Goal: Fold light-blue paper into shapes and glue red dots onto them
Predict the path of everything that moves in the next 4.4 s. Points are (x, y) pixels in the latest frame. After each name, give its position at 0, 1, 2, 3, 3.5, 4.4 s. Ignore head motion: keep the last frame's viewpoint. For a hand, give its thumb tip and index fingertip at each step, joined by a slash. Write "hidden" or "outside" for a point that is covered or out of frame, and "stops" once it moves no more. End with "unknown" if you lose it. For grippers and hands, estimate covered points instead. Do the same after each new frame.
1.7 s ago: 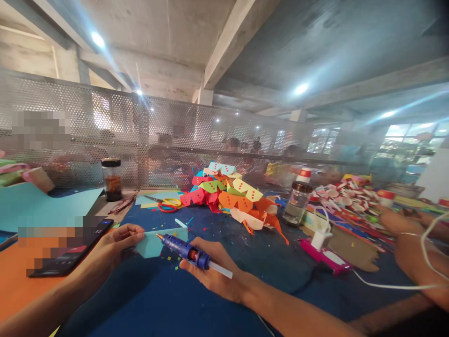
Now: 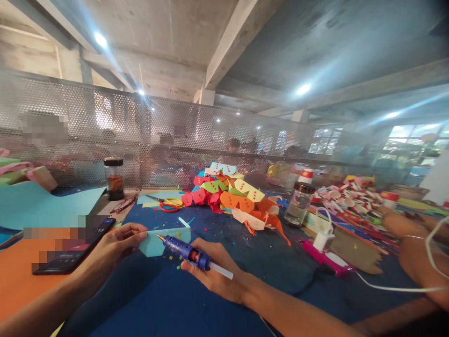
blue hot glue gun: (189, 252) (187, 252) (183, 252) (182, 252) (182, 251) (196, 236)
folded light-blue paper piece: (161, 242) (164, 239) (166, 242) (166, 242) (166, 242) (154, 224)
left hand: (150, 232)/(146, 233) (149, 231)/(147, 231) (151, 234)/(148, 233) (151, 234)/(149, 233) (151, 234)/(149, 233) (140, 222)/(136, 223)
right hand: (183, 266)/(192, 263) (182, 266)/(191, 264) (178, 265)/(188, 264) (179, 266)/(193, 264) (180, 264)/(189, 264) (186, 248)/(195, 255)

